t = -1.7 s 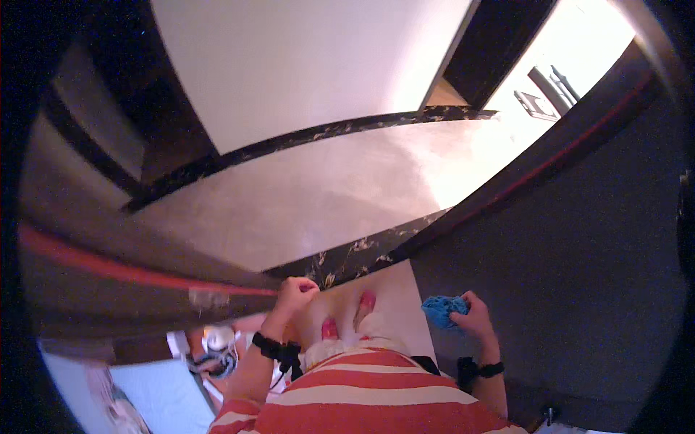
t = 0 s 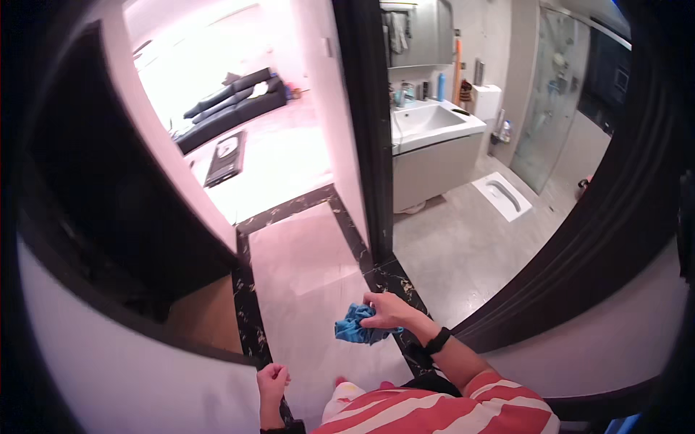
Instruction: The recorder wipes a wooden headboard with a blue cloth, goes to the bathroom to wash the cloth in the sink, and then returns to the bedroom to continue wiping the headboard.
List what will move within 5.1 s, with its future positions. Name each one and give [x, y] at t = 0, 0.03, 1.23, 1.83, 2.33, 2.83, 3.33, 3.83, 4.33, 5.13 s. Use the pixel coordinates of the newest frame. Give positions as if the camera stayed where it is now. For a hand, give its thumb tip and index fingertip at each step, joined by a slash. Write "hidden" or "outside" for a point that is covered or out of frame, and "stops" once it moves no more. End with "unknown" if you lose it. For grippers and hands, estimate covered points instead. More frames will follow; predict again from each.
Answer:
blue cloth: [358, 325] [360, 320] [515, 200] [509, 138] [480, 102] [423, 121] [408, 123] [404, 119] [405, 124] [406, 130]
left hand: [286, 367]/[287, 370] [284, 363]/[285, 366] [434, 123]/[434, 125] [409, 130]/[409, 132] [396, 92]/[397, 93] [397, 99]/[396, 101] [407, 121]/[402, 124] [400, 113]/[401, 118] [398, 116]/[402, 122] [389, 128]/[392, 129]
right hand: [367, 320]/[371, 304] [367, 316]/[371, 300] [523, 199]/[526, 201] [516, 135]/[519, 137] [484, 97]/[484, 98] [422, 114]/[425, 122] [412, 125]/[413, 128] [405, 112]/[403, 115] [403, 112]/[403, 121] [397, 118]/[398, 118]

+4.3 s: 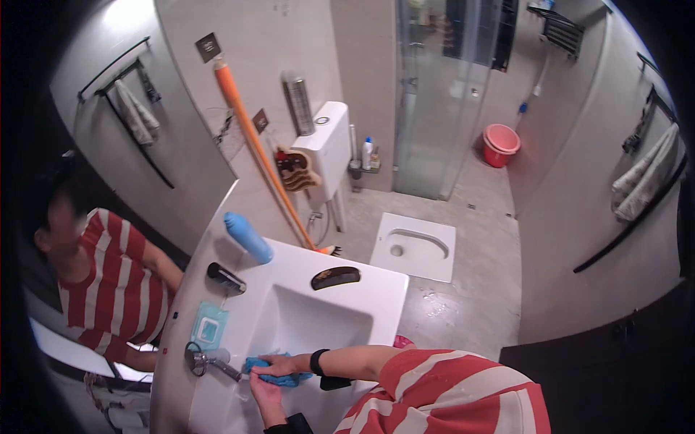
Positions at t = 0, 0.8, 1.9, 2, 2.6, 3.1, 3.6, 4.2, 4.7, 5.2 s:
blue cloth: [274, 372] [281, 373] [280, 368] [281, 369] [287, 371] [286, 383] [289, 383] [279, 373] [285, 365] [283, 369]
left hand: [249, 368]/[260, 360] [256, 386]/[259, 378] [274, 375]/[268, 371] [276, 375]/[272, 372] [258, 378]/[260, 378] [265, 375]/[262, 370] [267, 382]/[260, 375] [264, 384]/[268, 378] [273, 374]/[275, 366] [265, 379]/[272, 369]
right hand: [253, 369]/[260, 356] [259, 389]/[257, 379] [268, 355]/[269, 356] [267, 357]/[269, 356] [268, 361]/[269, 356] [260, 376]/[254, 369] [263, 378]/[260, 373] [279, 376]/[271, 370] [273, 363]/[277, 353] [273, 360]/[279, 349]

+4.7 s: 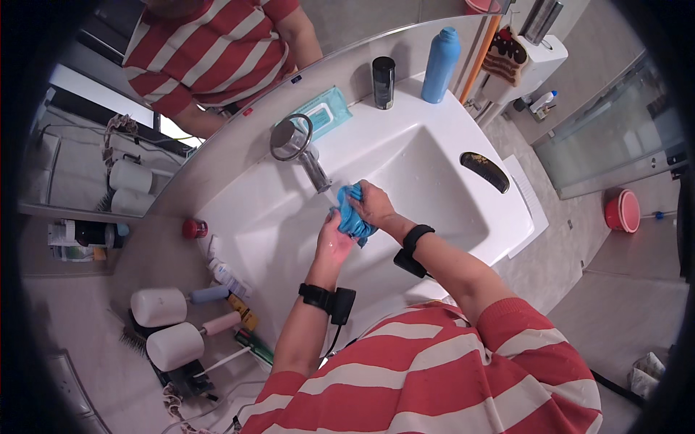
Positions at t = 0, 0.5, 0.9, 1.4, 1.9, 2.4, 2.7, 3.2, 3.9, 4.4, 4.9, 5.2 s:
blue cloth: [353, 213] [346, 216] [334, 219] [332, 222] [337, 215] [335, 216] [342, 207] [342, 214] [337, 213] [339, 213] [322, 229] [316, 223]
left hand: [332, 213]/[341, 207] [321, 213]/[333, 208] [319, 210]/[334, 210] [315, 217]/[324, 213] [322, 219]/[330, 212] [318, 218]/[327, 213] [323, 218]/[333, 210] [318, 219]/[327, 211] [328, 215]/[342, 207] [319, 213]/[333, 201] [306, 222]/[312, 210] [289, 225]/[302, 216]
right hand: [344, 203]/[354, 195] [346, 200]/[358, 193] [332, 215]/[333, 202] [329, 225]/[323, 216] [320, 232]/[322, 215] [315, 229]/[309, 211] [324, 217]/[322, 201] [315, 224]/[318, 208] [324, 208]/[329, 189] [313, 226]/[315, 211] [331, 220]/[324, 222] [341, 212]/[340, 209]

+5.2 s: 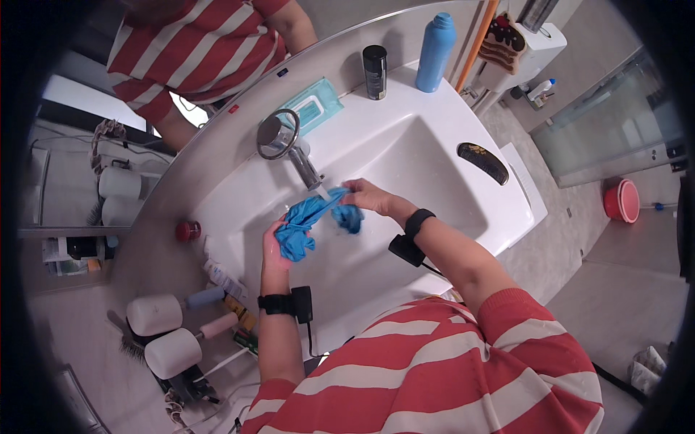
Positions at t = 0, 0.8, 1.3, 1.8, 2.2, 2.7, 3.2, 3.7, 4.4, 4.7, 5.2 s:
blue cloth: [312, 218] [314, 208] [314, 211] [335, 205] [334, 220] [331, 210] [332, 205] [336, 211] [339, 208] [333, 205] [340, 208]
left hand: [284, 220]/[297, 211] [288, 206]/[303, 197] [287, 216]/[303, 207] [317, 205]/[333, 199] [324, 214]/[336, 207] [317, 212]/[331, 203] [326, 208]/[340, 203] [329, 220]/[317, 208] [301, 209]/[308, 203] [301, 204]/[309, 195] [331, 200]/[325, 196]
right hand: [337, 206]/[336, 202] [327, 218]/[334, 207] [337, 200]/[333, 191] [329, 194]/[330, 187] [326, 193]/[332, 175] [320, 208]/[325, 199] [332, 199]/[331, 189] [342, 189]/[348, 186] [352, 189]/[359, 185] [351, 184]/[348, 186] [349, 183]/[350, 184]

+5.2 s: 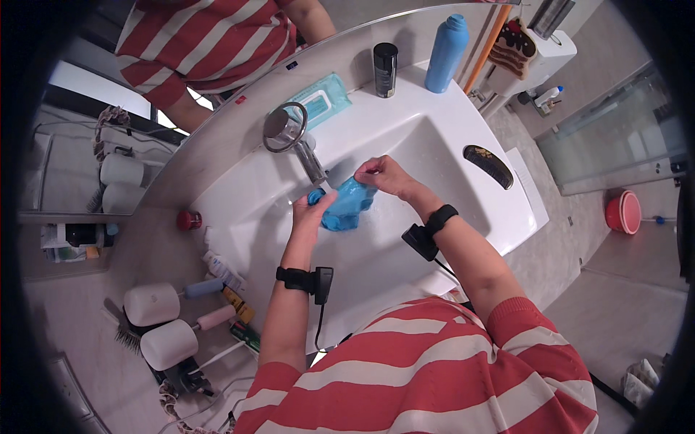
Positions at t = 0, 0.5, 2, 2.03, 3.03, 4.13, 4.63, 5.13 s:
blue cloth: [345, 203] [321, 207] [350, 211] [347, 210] [354, 203] [364, 224] [408, 221] [408, 218]
left hand: [336, 194]/[331, 190] [301, 197]/[310, 190] [321, 209]/[334, 204] [316, 209]/[330, 204] [324, 199]/[334, 198] [350, 212]/[367, 206] [417, 238]/[397, 216] [413, 242]/[396, 215]
right hand: [356, 178]/[357, 179] [327, 224]/[322, 190] [352, 189]/[360, 182] [355, 185]/[364, 179] [381, 195]/[365, 179] [371, 182]/[360, 190] [397, 203]/[403, 206] [404, 191]/[409, 191]

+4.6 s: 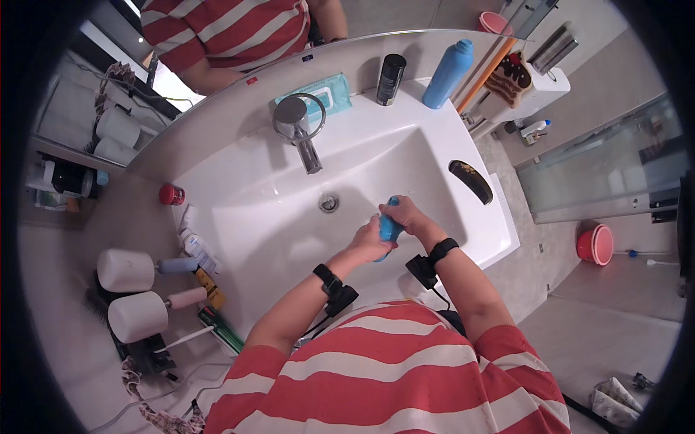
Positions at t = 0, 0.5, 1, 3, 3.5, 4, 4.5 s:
blue cloth: [388, 226] [388, 222] [371, 219] [365, 228] [367, 222] [375, 239] [371, 232]
left hand: [395, 242]/[377, 219] [391, 245]/[376, 218] [367, 247]/[381, 235] [376, 250]/[368, 241] [378, 242]/[372, 233] [372, 238]/[397, 240] [385, 241]/[377, 238]
right hand: [379, 207]/[384, 211] [387, 196]/[391, 197] [383, 181]/[358, 181] [354, 213]/[358, 213] [374, 190]/[365, 191] [375, 211]/[385, 210] [364, 200]/[368, 213]

